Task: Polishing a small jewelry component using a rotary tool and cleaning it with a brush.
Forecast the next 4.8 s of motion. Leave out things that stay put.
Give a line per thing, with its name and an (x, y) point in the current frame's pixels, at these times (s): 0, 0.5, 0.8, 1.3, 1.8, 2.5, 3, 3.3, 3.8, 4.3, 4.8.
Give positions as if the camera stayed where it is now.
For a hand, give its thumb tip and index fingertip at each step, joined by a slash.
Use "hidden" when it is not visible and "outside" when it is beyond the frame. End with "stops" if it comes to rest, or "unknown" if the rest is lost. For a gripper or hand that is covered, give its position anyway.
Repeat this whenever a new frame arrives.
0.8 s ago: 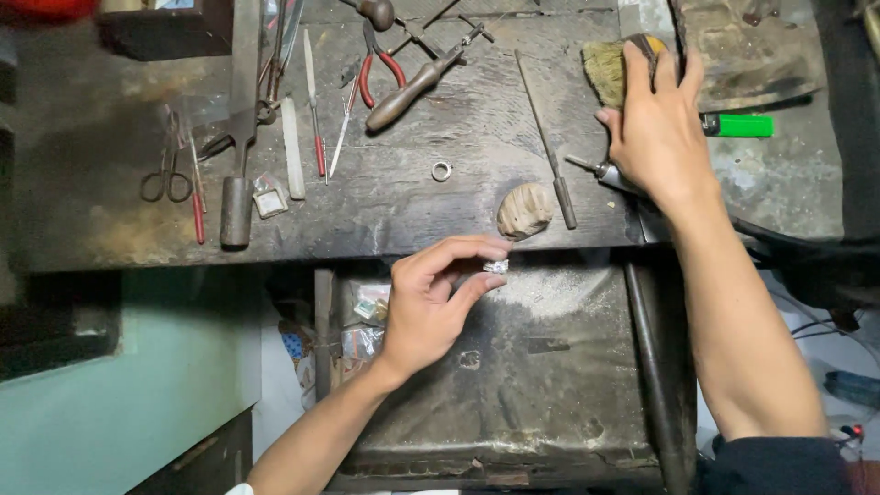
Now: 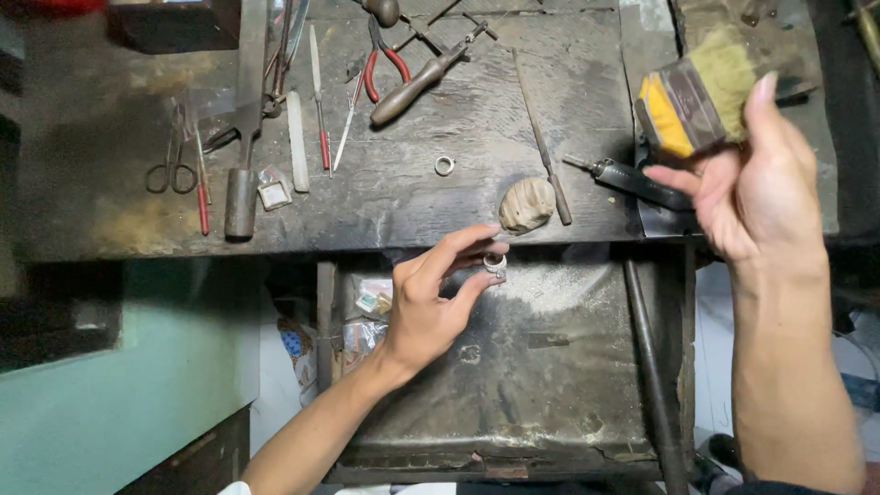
wide brush with yellow handle: (697, 100) (588, 130) (566, 112) (565, 110) (667, 175) (520, 310) (538, 287) (546, 285) (545, 278) (530, 271) (537, 289)
small silver ring: (495, 260) (520, 240) (515, 241) (506, 235) (506, 242) (493, 262) (489, 268) (487, 272) hidden hidden hidden
left hand: (498, 272)/(492, 229) (520, 249)/(517, 211) (515, 246)/(511, 210) (502, 247)/(505, 218) (507, 251)/(511, 233) (496, 264)/(492, 253) (502, 279)/(488, 249) (505, 287)/(489, 259) (504, 269)/(501, 248) (492, 257)/(480, 224) (461, 253)/(491, 262)
right hand: (751, 93)/(714, 79) (585, 198)/(610, 131) (583, 119)/(579, 97) (584, 132)/(554, 68) (652, 196)/(673, 176) (534, 305)/(551, 297) (568, 299)/(579, 296) (561, 301)/(570, 301) (577, 284)/(589, 282) (568, 278)/(577, 271) (551, 294)/(572, 309)

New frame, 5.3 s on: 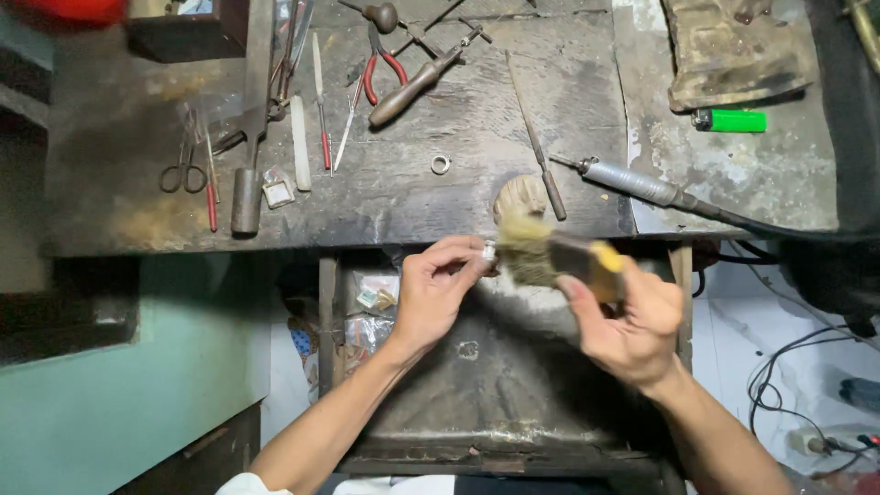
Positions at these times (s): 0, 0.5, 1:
wide brush with yellow handle: (561, 258) (543, 266) (591, 239)
small silver ring: (488, 253) (458, 214) (422, 168)
left hand: (489, 261)/(488, 259) (480, 262)/(452, 225) (438, 176)/(436, 159)
right hand: (573, 269)/(592, 284) (576, 270)/(593, 278) (599, 253)/(611, 275)

